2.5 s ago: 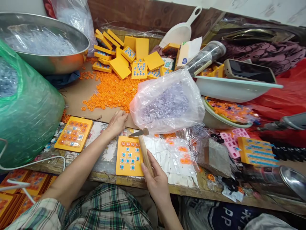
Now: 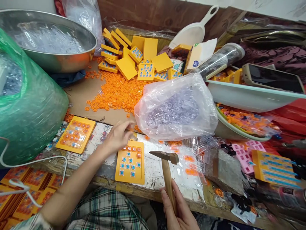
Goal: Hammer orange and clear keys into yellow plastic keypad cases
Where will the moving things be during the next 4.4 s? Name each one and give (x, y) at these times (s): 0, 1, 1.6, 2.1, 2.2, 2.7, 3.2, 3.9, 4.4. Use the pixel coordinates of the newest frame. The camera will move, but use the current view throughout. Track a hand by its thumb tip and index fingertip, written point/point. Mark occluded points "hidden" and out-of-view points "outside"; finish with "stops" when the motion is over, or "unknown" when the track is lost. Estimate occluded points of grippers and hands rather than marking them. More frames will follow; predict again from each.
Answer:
small wooden-handled hammer: (167, 175) (165, 174) (163, 181) (144, 180) (148, 181) (145, 187) (156, 181) (165, 183) (144, 187)
left hand: (131, 132)/(135, 127) (131, 118)/(135, 119) (125, 152)/(129, 140) (123, 159)/(128, 144) (121, 162)/(127, 145) (120, 164)/(124, 145) (126, 145)/(129, 138) (130, 144)/(136, 136) (126, 165)/(132, 151)
right hand: (163, 194)/(169, 180) (161, 192)/(167, 178) (159, 199)/(166, 182) (148, 198)/(147, 179) (151, 200)/(152, 183) (152, 207)/(150, 188) (157, 197)/(158, 180) (163, 200)/(169, 186) (153, 212)/(149, 192)

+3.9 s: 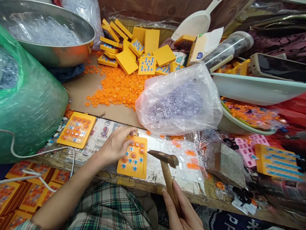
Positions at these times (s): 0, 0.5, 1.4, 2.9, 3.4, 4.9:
small wooden-handled hammer: (167, 177) (146, 181) (154, 182) (159, 183) (156, 182) hidden
left hand: (131, 139)/(138, 131) (127, 159)/(133, 146) (127, 160)/(132, 143) (132, 163)/(143, 149) (133, 159)/(139, 145) (133, 113)/(135, 116)
right hand: (165, 193)/(171, 179) (155, 205)/(151, 185) (163, 204)/(158, 185) (163, 204)/(164, 188) (163, 204)/(162, 186) unknown

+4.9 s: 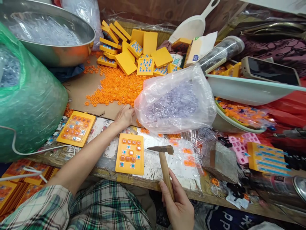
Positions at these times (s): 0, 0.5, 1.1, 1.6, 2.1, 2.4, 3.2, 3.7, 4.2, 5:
small wooden-handled hammer: hidden (159, 172) (142, 181) (136, 181) (170, 170) (160, 171) (146, 171) (149, 161) (146, 155) (153, 157)
yellow plastic keypad case: (130, 154) (130, 154) (130, 154) (130, 154) (130, 154) (130, 154) (130, 154) (133, 154) (115, 162) (129, 166)
left hand: (132, 113)/(134, 115) (128, 117)/(130, 119) (119, 167)/(124, 153) (120, 165)/(122, 151) (107, 124)/(111, 121) (114, 134)/(118, 131) (120, 150)/(128, 136) (123, 150)/(119, 136) (117, 159)/(118, 151) (128, 162)/(128, 150)

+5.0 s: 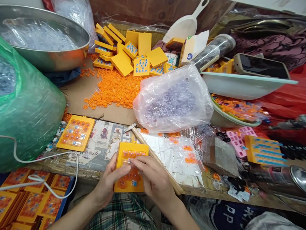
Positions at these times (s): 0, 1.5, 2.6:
yellow plastic keypad case: (131, 167) (134, 158) (125, 146)
left hand: (130, 164)/(129, 152) (130, 165)/(131, 148) (131, 157)/(121, 141)
right hand: (143, 167)/(129, 160) (166, 163)/(166, 157) (161, 114)/(158, 112)

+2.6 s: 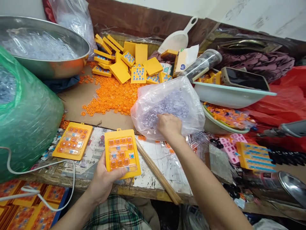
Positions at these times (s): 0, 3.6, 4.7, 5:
small wooden-handled hammer: (154, 169) (154, 169) (154, 169) (149, 159)
yellow plastic keypad case: (122, 154) (89, 140) (61, 145) (67, 141)
yellow plastic keypad case: (138, 75) (149, 45) (115, 162) (117, 161)
yellow plastic keypad case: hidden (104, 56) (82, 99) (82, 99)
left hand: (128, 166)/(118, 148) (104, 66)/(104, 56) (85, 136)/(84, 127) (109, 120)/(113, 120)
right hand: (157, 121)/(154, 119) (158, 41)/(160, 39) (129, 184)/(118, 176) (146, 165)/(146, 155)

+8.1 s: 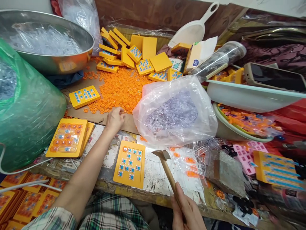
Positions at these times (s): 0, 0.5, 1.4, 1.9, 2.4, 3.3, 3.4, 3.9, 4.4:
small wooden-handled hammer: (169, 175) (161, 170) (146, 167) (153, 170) (152, 171) (151, 172) (153, 174) (172, 174) (163, 174)
left hand: (122, 113)/(123, 111) (125, 140)/(127, 137) (124, 151)/(130, 145) (122, 143)/(124, 130) (123, 118)/(125, 118) (132, 152)/(134, 135) (132, 152)/(134, 135) (129, 120)/(133, 119) (129, 124)/(132, 124)
right hand: (173, 198)/(176, 181) (165, 189)/(168, 172) (154, 188)/(152, 170) (159, 188)/(158, 171) unknown

